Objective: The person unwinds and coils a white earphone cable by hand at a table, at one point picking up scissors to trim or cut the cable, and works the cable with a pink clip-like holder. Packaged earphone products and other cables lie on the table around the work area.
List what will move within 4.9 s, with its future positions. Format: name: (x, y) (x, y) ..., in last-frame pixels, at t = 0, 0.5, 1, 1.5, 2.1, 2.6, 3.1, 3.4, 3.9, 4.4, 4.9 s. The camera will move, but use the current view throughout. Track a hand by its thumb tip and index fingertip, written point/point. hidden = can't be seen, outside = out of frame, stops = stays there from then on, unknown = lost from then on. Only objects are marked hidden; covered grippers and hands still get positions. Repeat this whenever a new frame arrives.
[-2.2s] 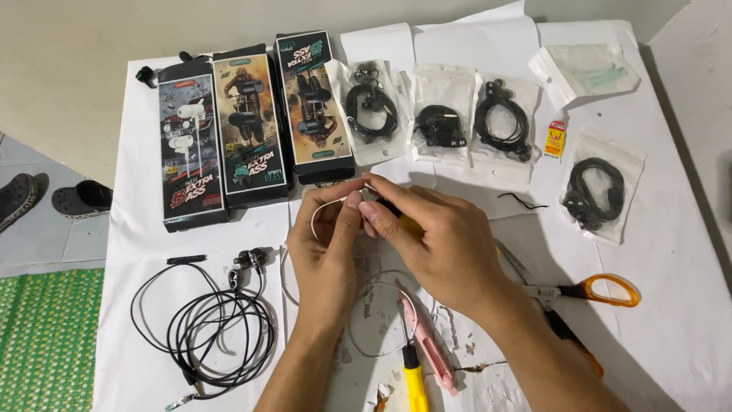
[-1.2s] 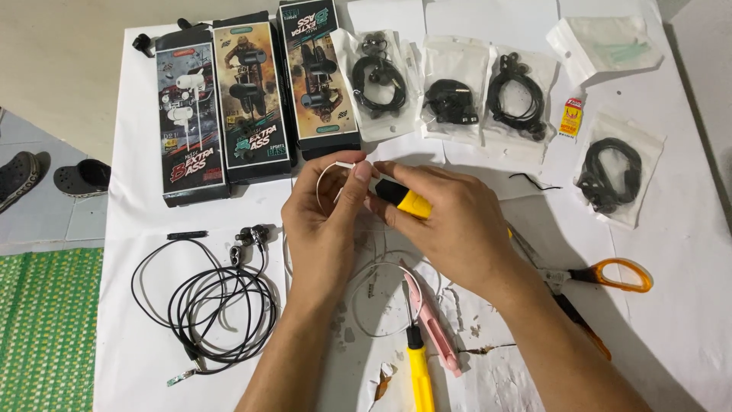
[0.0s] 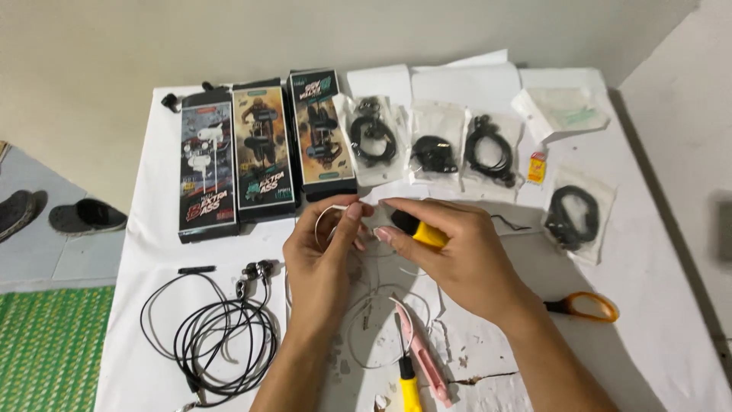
white earphone cable: (368, 272) (390, 259) (396, 266) (394, 274) (397, 272) (397, 268) (381, 268) (369, 262) (373, 256) stops
yellow utility knife: (430, 235) (661, 242) (683, 280) stops
orange-handled scissors: (566, 307) (566, 307) (566, 307) (550, 323) (568, 322) (579, 336) (441, 246) (397, 227) (396, 228) (399, 234) (400, 235)
left hand: (355, 215)/(358, 201) (369, 211)/(369, 205) (348, 208)/(353, 193) (359, 223)/(359, 197) (372, 233)/(366, 202) (377, 231)/(373, 203) (367, 232)/(367, 200) (360, 217)/(366, 194) (358, 214)/(365, 209) (359, 222)/(367, 214) (357, 218)/(359, 225)
right hand: (388, 242)/(390, 204) (632, 241)/(658, 207) (609, 277)/(621, 257) (564, 376)/(574, 323) (575, 367)/(587, 327) (601, 385)/(588, 332) (414, 310)/(434, 204) (386, 283)/(394, 189) (396, 280)/(395, 191) (413, 269)/(396, 199) (394, 272)/(398, 202)

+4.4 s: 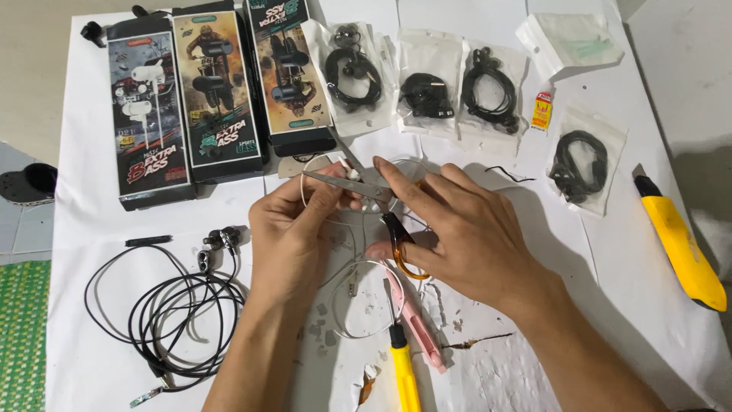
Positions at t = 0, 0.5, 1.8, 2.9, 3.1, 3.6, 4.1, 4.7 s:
white earphone cable: (355, 231) (356, 230) (351, 228) (349, 227) (351, 227) (362, 220) stops
orange-handled scissors: (384, 204) (385, 204) (379, 200) (376, 200) (382, 201) (408, 196) (394, 204) (393, 206)
left hand: (337, 190)/(346, 179) (333, 185)/(336, 194) (328, 181)/(339, 167) (329, 180)/(341, 168) (332, 182)/(339, 162) (357, 190)/(330, 143) (358, 193)/(334, 150) (356, 192)/(333, 160)
right hand: (400, 242)/(381, 161) (379, 247)/(383, 164) (364, 250)/(382, 148) (367, 250)/(381, 152) (360, 258)/(382, 154) (383, 254)/(402, 156) (381, 256)/(392, 167) (383, 250)/(393, 174)

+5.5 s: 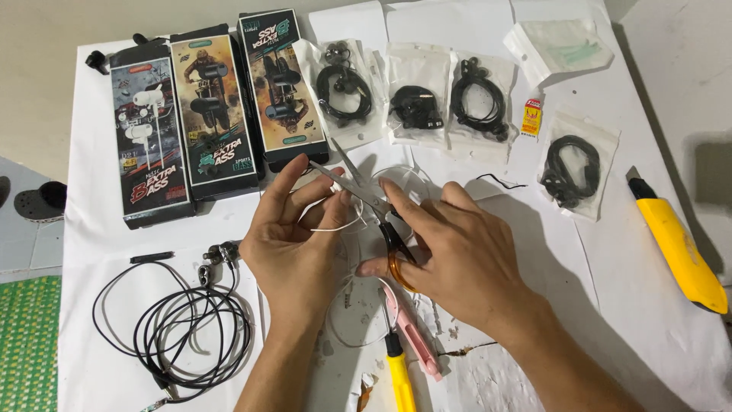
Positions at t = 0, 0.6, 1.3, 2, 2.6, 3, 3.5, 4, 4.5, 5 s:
white earphone cable: (357, 229) (357, 229) (359, 228) (377, 244) (371, 246) (367, 248) (357, 245) (362, 241) stops
orange-handled scissors: (382, 215) (383, 218) (386, 218) (410, 204) (396, 218) (398, 219) (395, 218) (394, 217) (392, 222) (395, 223)
left hand: (342, 204)/(301, 160) (346, 205)/(306, 160) (344, 205)/(311, 164) (338, 215)/(350, 170) (348, 206)/(347, 187) (347, 205)/(348, 186) (355, 208)/(347, 173) (348, 210)/(343, 197) stops
right hand: (363, 274)/(386, 180) (367, 271)/(387, 190) (376, 261)/(387, 191) (405, 229)/(410, 166) (379, 262)/(389, 182) (376, 279)/(380, 189) (378, 265)/(389, 178) (391, 245)/(397, 183) (380, 267)/(391, 190) (389, 252)/(402, 196)

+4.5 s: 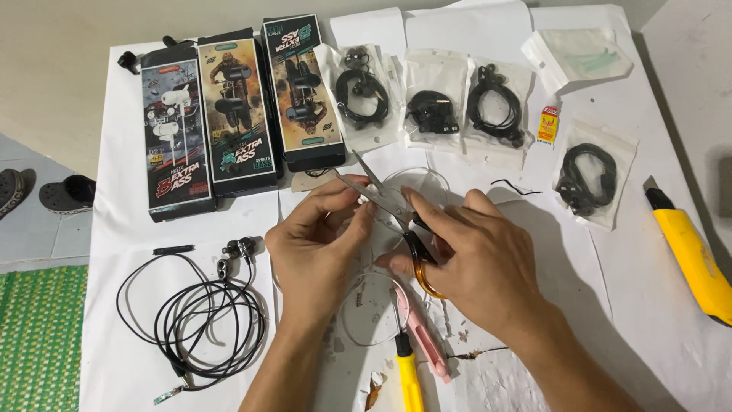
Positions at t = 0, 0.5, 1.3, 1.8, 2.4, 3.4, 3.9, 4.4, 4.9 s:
white earphone cable: (377, 243) (377, 241) (374, 244) (375, 247) (375, 247) (376, 250) (391, 258) (390, 258) (372, 250)
orange-handled scissors: (406, 224) (408, 225) (427, 213) (409, 223) (408, 225) (510, 160) (531, 242) (525, 244) (533, 259)
left hand: (368, 215)/(362, 198) (366, 213)/(360, 200) (365, 211)/(355, 188) (368, 214)/(360, 190) (363, 208)/(363, 198) (364, 207)/(345, 169) (374, 225)/(360, 192) (379, 218)/(362, 209) (315, 198)/(332, 184)
right hand: (393, 268)/(406, 192) (402, 253)/(416, 199) (401, 258)/(412, 184) (382, 280)/(400, 189) (377, 291)/(394, 191) (496, 192)/(513, 156) (540, 303)/(557, 265) (537, 296)/(546, 275) (432, 221)/(434, 196)

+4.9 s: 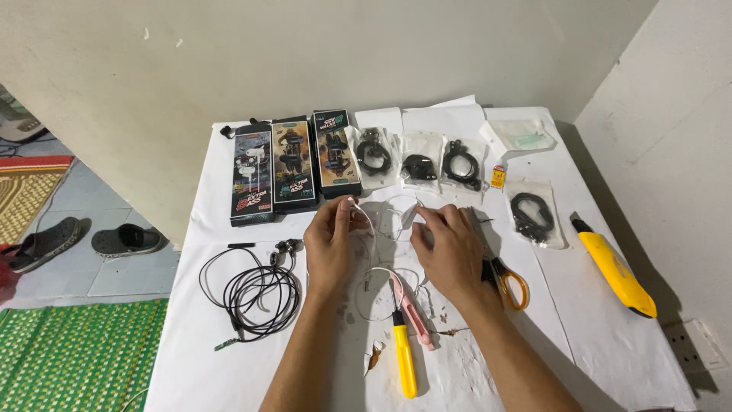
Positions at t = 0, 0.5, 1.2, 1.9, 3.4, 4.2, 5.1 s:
white earphone cable: (377, 240) (375, 245) (382, 265) (379, 261) (391, 259) stops
pink tweezers: (412, 312) (412, 312) (412, 312) (412, 312) (412, 312) (412, 312) (448, 295)
left hand: (343, 204)/(353, 200) (346, 211)/(348, 200) (345, 254)/(337, 224) (339, 251)/(325, 219) (339, 249)/(324, 231) (348, 252)/(346, 250) (352, 260)/(345, 245)
right hand: (418, 227)/(419, 210) (395, 243)/(386, 238) (402, 248)/(407, 251) (408, 250)/(414, 252) (415, 235)/(419, 233) (396, 244)/(399, 245) (445, 317)/(450, 305)

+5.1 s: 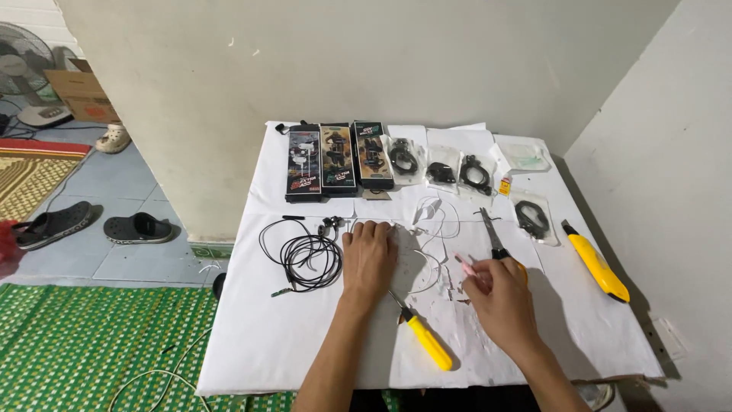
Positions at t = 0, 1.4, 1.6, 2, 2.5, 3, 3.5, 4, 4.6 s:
pink tweezers: (469, 269) (528, 226) (513, 215) (460, 261) (426, 241) (416, 243) stops
yellow screwdriver: (424, 336) (529, 254) (513, 233) (531, 239) stops
left hand: (391, 239)/(385, 227) (392, 236)/(385, 233) (394, 237)/(388, 231) (394, 238)/(387, 234) (406, 235)/(402, 235) (408, 240)/(405, 239) stops
right hand: (469, 283)/(472, 276) (515, 226)/(528, 216) (503, 219)/(516, 213) (455, 257)/(457, 252) (438, 248)/(435, 234) (428, 251)/(424, 237) stops

